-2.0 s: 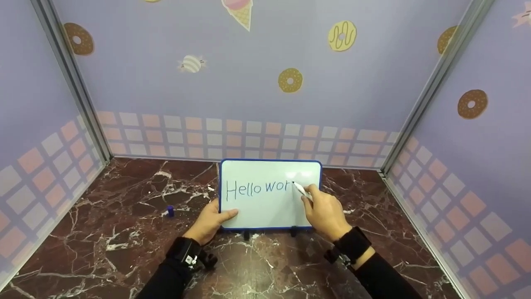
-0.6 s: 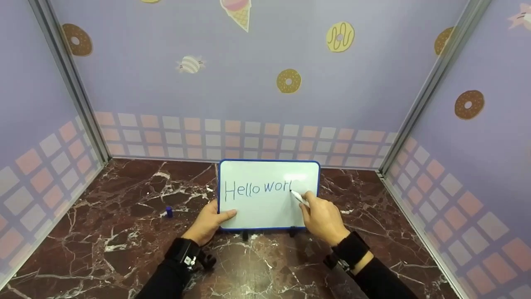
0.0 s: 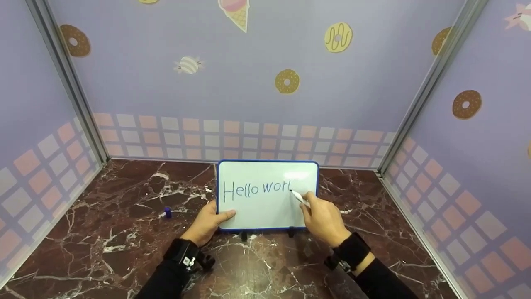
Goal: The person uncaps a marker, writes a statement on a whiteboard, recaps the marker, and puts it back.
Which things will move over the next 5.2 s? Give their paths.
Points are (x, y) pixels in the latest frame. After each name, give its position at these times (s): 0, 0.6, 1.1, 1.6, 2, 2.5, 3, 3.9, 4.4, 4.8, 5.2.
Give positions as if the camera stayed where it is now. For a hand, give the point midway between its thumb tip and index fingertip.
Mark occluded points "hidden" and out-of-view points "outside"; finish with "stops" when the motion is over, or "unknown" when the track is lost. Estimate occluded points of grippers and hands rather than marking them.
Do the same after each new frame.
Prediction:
white marker pen: (301, 199) (307, 190) (307, 188) (308, 187) (308, 188) (307, 195) (305, 199) (303, 194) (306, 194) (306, 197) (308, 199)
right hand: (299, 198) (306, 191) (306, 187) (306, 186) (306, 187) (306, 195) (304, 199) (302, 195) (305, 194) (305, 198) (307, 199)

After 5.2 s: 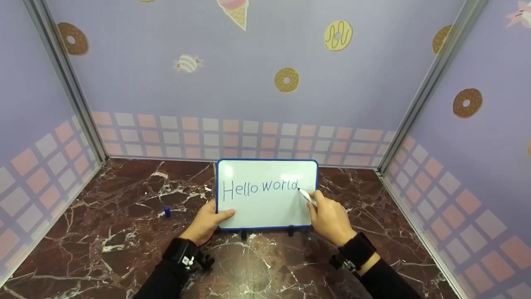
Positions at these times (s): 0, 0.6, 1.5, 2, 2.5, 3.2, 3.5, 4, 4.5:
white marker pen: (308, 198) (309, 198) (313, 186) (314, 186) (313, 190) (313, 193) (313, 194) stops
right hand: (306, 198) (308, 198) (312, 186) (312, 186) (311, 191) (310, 193) (311, 194) stops

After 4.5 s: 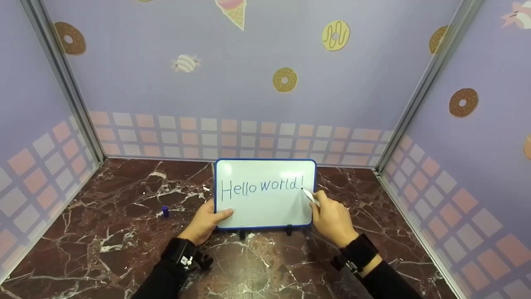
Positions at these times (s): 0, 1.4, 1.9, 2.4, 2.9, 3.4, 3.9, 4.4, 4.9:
white marker pen: (311, 197) (311, 197) (311, 197) (311, 198) (311, 197) (308, 196) (302, 199) (296, 203) (293, 210)
left hand: (230, 201) (231, 201) (230, 201) (230, 201) (230, 201) (225, 198) (190, 185) (165, 197) (164, 206)
right hand: (309, 197) (309, 198) (309, 197) (309, 198) (308, 197) (305, 196) (299, 197) (292, 201) (287, 208)

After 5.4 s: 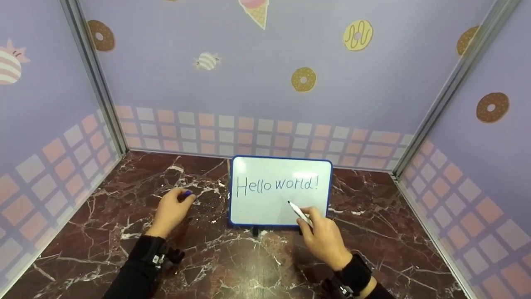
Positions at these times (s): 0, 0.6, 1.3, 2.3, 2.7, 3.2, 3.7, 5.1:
white marker pen: (301, 214) (295, 215) (288, 223) (288, 223) (291, 227) (293, 229) (293, 230) (289, 226)
blue marker cap: (187, 194) (242, 194) (265, 205) (270, 209) (271, 217) (275, 219) (275, 219) (270, 214)
left hand: (190, 192) (239, 189) (262, 200) (271, 209) (271, 219) (274, 221) (275, 223) (270, 216)
right hand: (296, 211) (290, 213) (282, 221) (280, 220) (282, 225) (284, 227) (283, 228) (282, 223)

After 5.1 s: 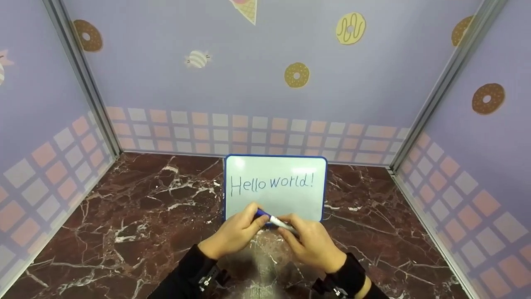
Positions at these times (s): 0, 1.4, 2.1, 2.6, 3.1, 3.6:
white marker pen: (284, 225) (357, 189) (359, 206) (355, 211) stops
blue marker cap: (263, 213) (350, 173) (354, 196) (351, 202) stops
left hand: (264, 215) (206, 174) (199, 177) (196, 185) (194, 189) (192, 189)
right hand: (276, 222) (352, 184) (356, 205) (352, 210) stops

